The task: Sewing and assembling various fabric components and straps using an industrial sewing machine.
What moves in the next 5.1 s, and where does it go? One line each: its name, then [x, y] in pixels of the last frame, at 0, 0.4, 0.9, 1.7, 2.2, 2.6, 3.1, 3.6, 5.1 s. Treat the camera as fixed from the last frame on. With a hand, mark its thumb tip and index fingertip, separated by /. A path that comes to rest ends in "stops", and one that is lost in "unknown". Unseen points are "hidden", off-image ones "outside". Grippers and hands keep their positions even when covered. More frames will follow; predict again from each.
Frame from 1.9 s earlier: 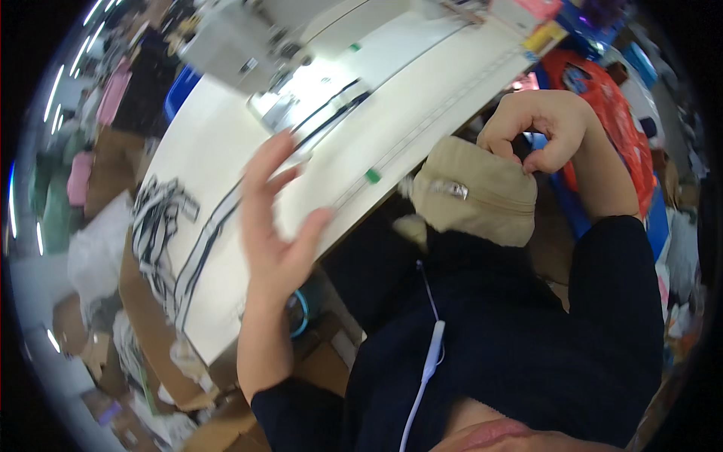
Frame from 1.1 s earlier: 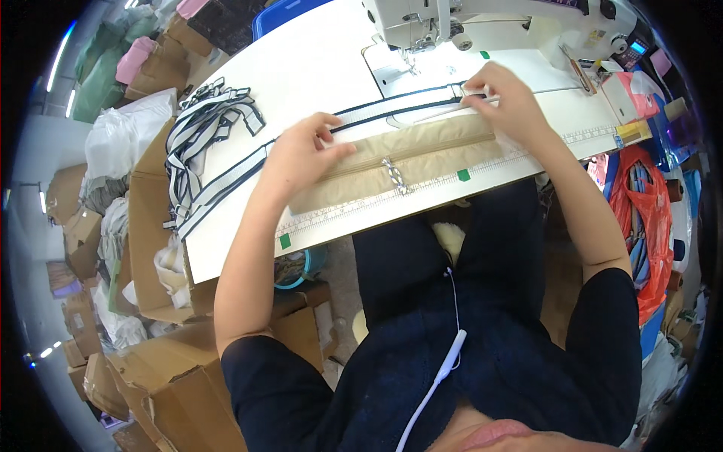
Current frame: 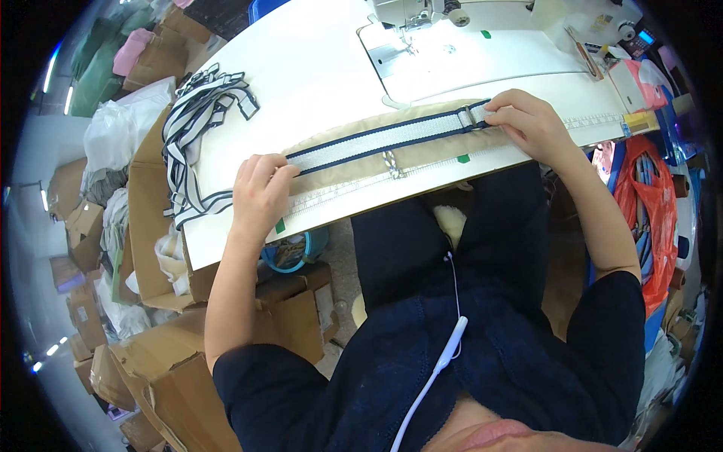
beige zippered fabric panel: [386, 158] [386, 158] [318, 156] [321, 91] [333, 83] stops
navy and white striped strap with buckle: [361, 145] [368, 140] [308, 149] [289, 109] [307, 95] [303, 95] [304, 98] [304, 95] [303, 102]
left hand: [290, 176]/[293, 172] [283, 171]/[287, 169] [422, 144]/[427, 122] [408, 92]/[409, 81] [413, 95]/[419, 81] stops
right hand: [503, 124]/[495, 119] [504, 127]/[496, 122] [510, 134]/[482, 120] [455, 106]/[438, 97] [461, 109]/[441, 98] [467, 104]/[449, 97] [467, 85]/[449, 86] [467, 90]/[447, 96] [470, 77]/[448, 81]

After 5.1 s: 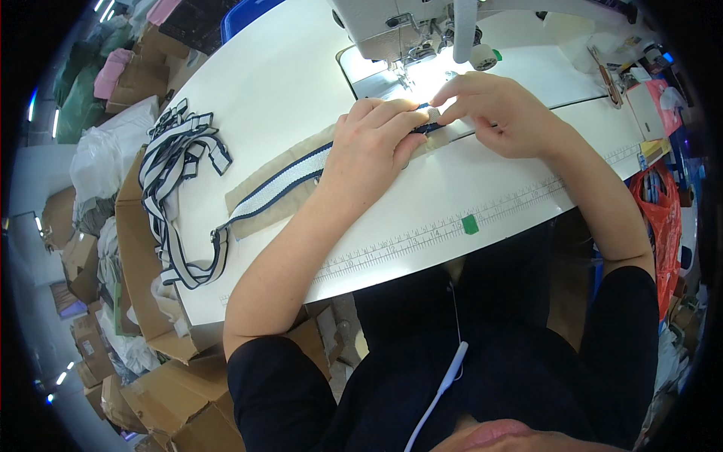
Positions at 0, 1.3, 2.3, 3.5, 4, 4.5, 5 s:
beige zippered fabric panel: [311, 164] [293, 135] [282, 134] [357, 181] [159, 337] [85, 144] [100, 203]
navy and white striped strap with buckle: [273, 189] [262, 166] [256, 163] [353, 204] [234, 259] [262, 172] [261, 131]
left hand: [419, 139]/[420, 120] [398, 106]/[401, 88] [392, 94]/[391, 78] [311, 226]/[304, 204] [67, 227]/[165, 73] unknown
right hand: [478, 114]/[451, 121] [462, 101]/[429, 93] [466, 97]/[436, 94] [499, 118]/[498, 105] [381, 277]/[337, 152] [348, 276]/[271, 153] [441, 147]/[425, 115]

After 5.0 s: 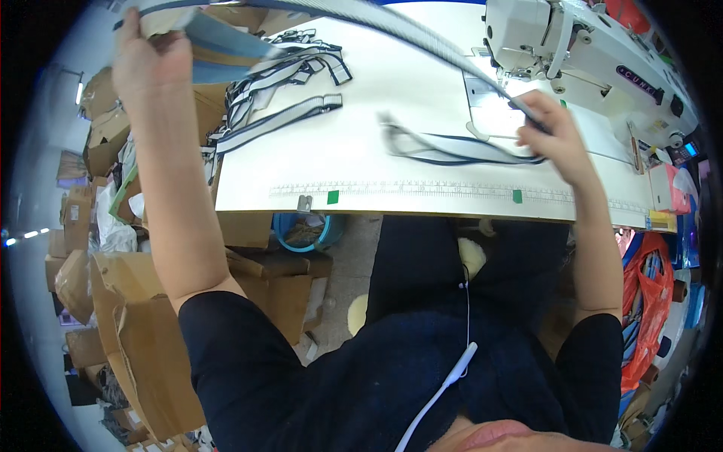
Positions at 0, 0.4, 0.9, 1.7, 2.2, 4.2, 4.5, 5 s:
beige zippered fabric panel: [215, 51] [242, 74] [400, 139] [400, 139] [415, 118] [483, 134] [492, 135] [410, 118]
navy and white striped strap with buckle: [441, 54] [492, 72] [544, 150] [445, 37] [392, 132] [372, 118] [380, 115] [371, 110]
left hand: [124, 20]/[135, 6] [209, 59]/[219, 53] [463, 210]/[464, 211] outside [373, 150]/[386, 102] [502, 120]/[492, 113] [503, 121]/[492, 110] [488, 126]/[493, 122]
right hand: [516, 132]/[510, 110] [634, 148]/[630, 119] unknown

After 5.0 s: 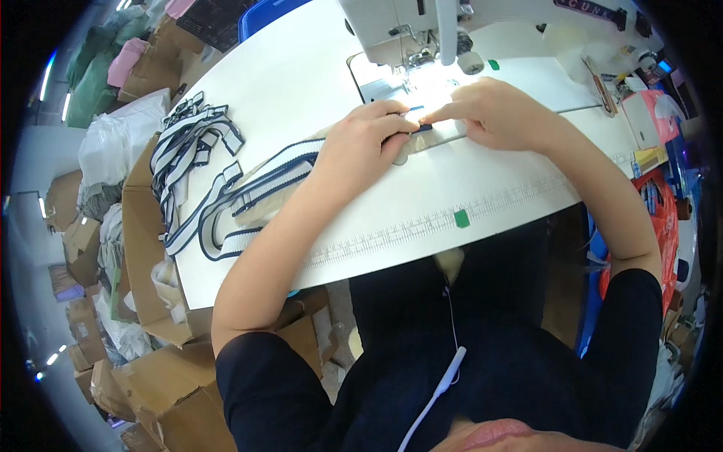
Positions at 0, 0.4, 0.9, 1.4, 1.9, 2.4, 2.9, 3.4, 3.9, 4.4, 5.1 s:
beige zippered fabric panel: [305, 181] [311, 164] [314, 164] [316, 164] [316, 168] [313, 161] [302, 146] [300, 148] [301, 148] [292, 157] [297, 148]
navy and white striped strap with buckle: [271, 177] [279, 170] [280, 170] [279, 170] [281, 169] [280, 167] [272, 155] [273, 147] stops
left hand: [408, 136]/[413, 128] [409, 138]/[408, 129] [411, 134]/[413, 125] [414, 137]/[414, 128] [414, 139]/[412, 128] [411, 135]/[410, 126] [404, 115]/[404, 107] [402, 107]/[402, 100] [401, 103]/[402, 96] [398, 95]/[398, 86] [394, 96]/[392, 88]
right hand: [470, 115]/[435, 119] [468, 134]/[437, 138] [465, 135]/[440, 142] [467, 133]/[442, 132] [471, 125]/[443, 130] [469, 130]/[439, 132] [464, 122]/[435, 114] [464, 112]/[433, 105] [459, 112]/[430, 103] [460, 101]/[429, 93] [459, 99]/[440, 96]

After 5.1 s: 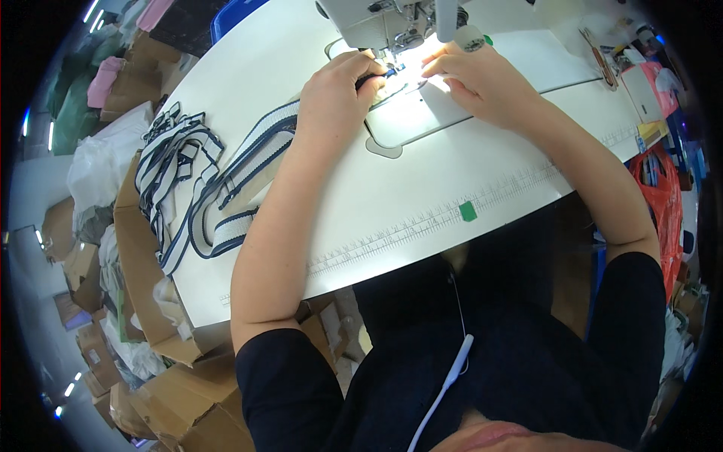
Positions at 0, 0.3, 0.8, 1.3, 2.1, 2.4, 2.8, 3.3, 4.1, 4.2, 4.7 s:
beige zippered fabric panel: [277, 153] [267, 180] [290, 177] [287, 181] [312, 174] [297, 184] [295, 181] [298, 174] [288, 173] stops
navy and white striped strap with buckle: [251, 153] [245, 175] [254, 174] [254, 174] [252, 173] [238, 186] [215, 168] [232, 164] [226, 164] [229, 166] [229, 169]
left hand: [378, 82]/[376, 73] [380, 117]/[379, 109] [399, 143]/[400, 131] [403, 141]/[400, 126] [261, 216]/[246, 162] [210, 267]/[176, 225] [145, 208]/[118, 187] [194, 310]/[190, 300] [170, 214]/[169, 208] [167, 209]/[168, 205] [71, 223]/[70, 215]
right hand: [450, 79]/[429, 77] [453, 90]/[429, 89] [453, 115]/[430, 119] [446, 111]/[425, 112] [462, 116]/[451, 103] [455, 116]/[446, 103] [456, 106]/[449, 97] [462, 105]/[451, 95] [459, 107]/[449, 94] stops

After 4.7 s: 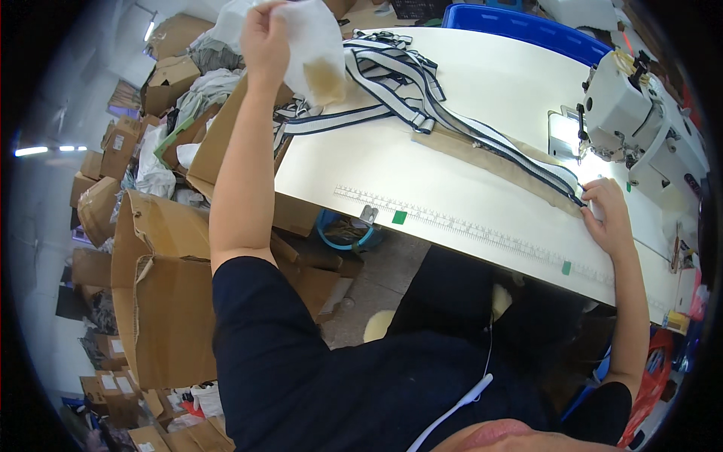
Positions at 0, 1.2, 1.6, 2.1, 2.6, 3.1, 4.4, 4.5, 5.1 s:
beige zippered fabric panel: [497, 162] [524, 168] stops
navy and white striped strap with buckle: [446, 118] [468, 135] stops
beige fabric strip with white lining: [307, 54] [422, 162] [267, 71] [291, 63] [472, 182] [462, 175] [463, 189] [460, 186] [474, 195]
left hand: [281, 17]/[285, 12] [388, 167]/[364, 167] [176, 67]/[179, 65] [401, 68]/[391, 66] [470, 186]/[459, 154] [347, 128]/[333, 113] [326, 156]/[346, 160] [307, 147]/[332, 139] [342, 152]/[351, 150]
right hand: [587, 210]/[591, 199] [512, 227]/[511, 206] [520, 217]/[519, 206] [543, 222]/[542, 206] [554, 234]/[550, 225] [567, 238]/[560, 234] [595, 241]/[592, 234] [592, 243]/[589, 238] [617, 247]/[614, 245]

